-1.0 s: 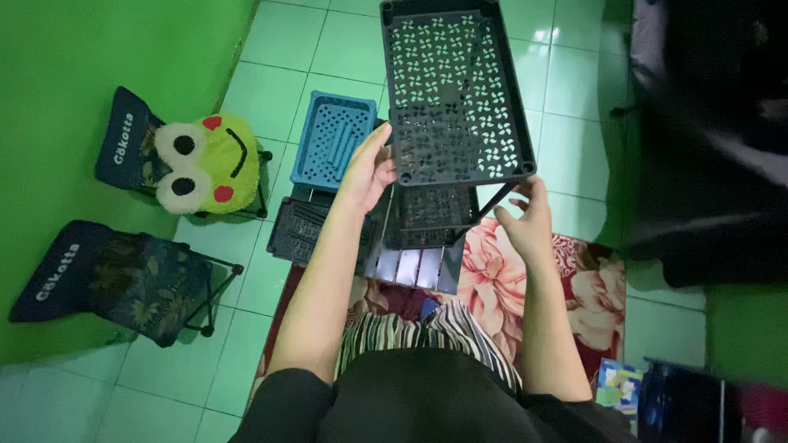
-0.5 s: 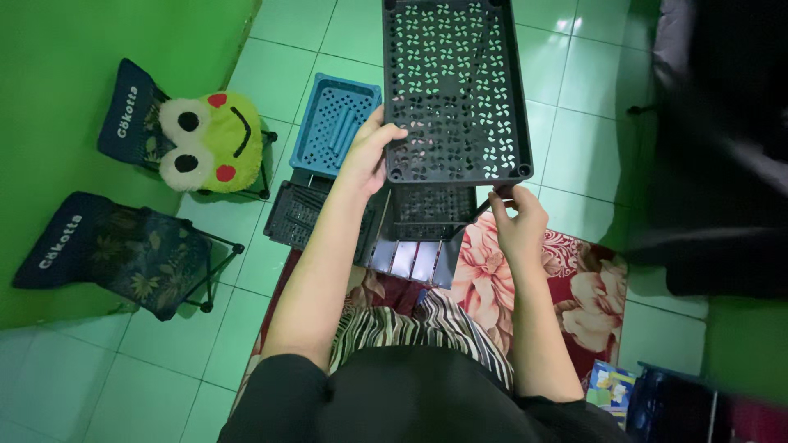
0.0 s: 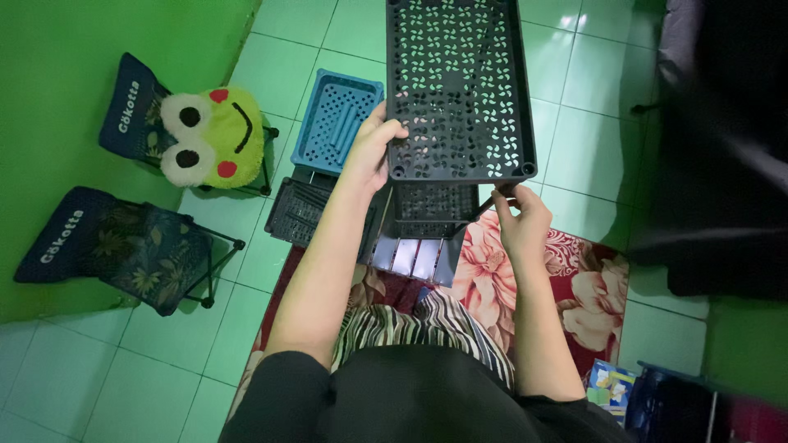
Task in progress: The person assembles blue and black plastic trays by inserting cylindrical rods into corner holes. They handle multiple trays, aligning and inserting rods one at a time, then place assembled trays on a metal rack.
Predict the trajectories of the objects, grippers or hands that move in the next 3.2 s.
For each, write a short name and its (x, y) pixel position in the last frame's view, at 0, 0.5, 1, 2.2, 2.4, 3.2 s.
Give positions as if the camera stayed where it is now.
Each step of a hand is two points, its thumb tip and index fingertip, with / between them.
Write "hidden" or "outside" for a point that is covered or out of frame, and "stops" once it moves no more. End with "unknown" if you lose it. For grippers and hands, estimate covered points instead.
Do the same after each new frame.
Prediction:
black perforated plastic tray: (459, 84) (460, 75) (296, 101) (281, 130) (288, 136) (292, 145)
black cylindrical rod: hidden hidden (391, 198) (395, 187) (397, 184) (416, 178)
left hand: (402, 132)/(410, 98) (392, 115)/(401, 81) (258, 157)/(263, 125) (259, 196)/(253, 158) (264, 202)/(259, 167) (270, 211)/(267, 175)
right hand: (497, 192)/(501, 185) (496, 194)/(497, 185) (478, 191)/(496, 185) (395, 214)/(409, 193) (386, 207)/(395, 200) (393, 207)/(404, 207)

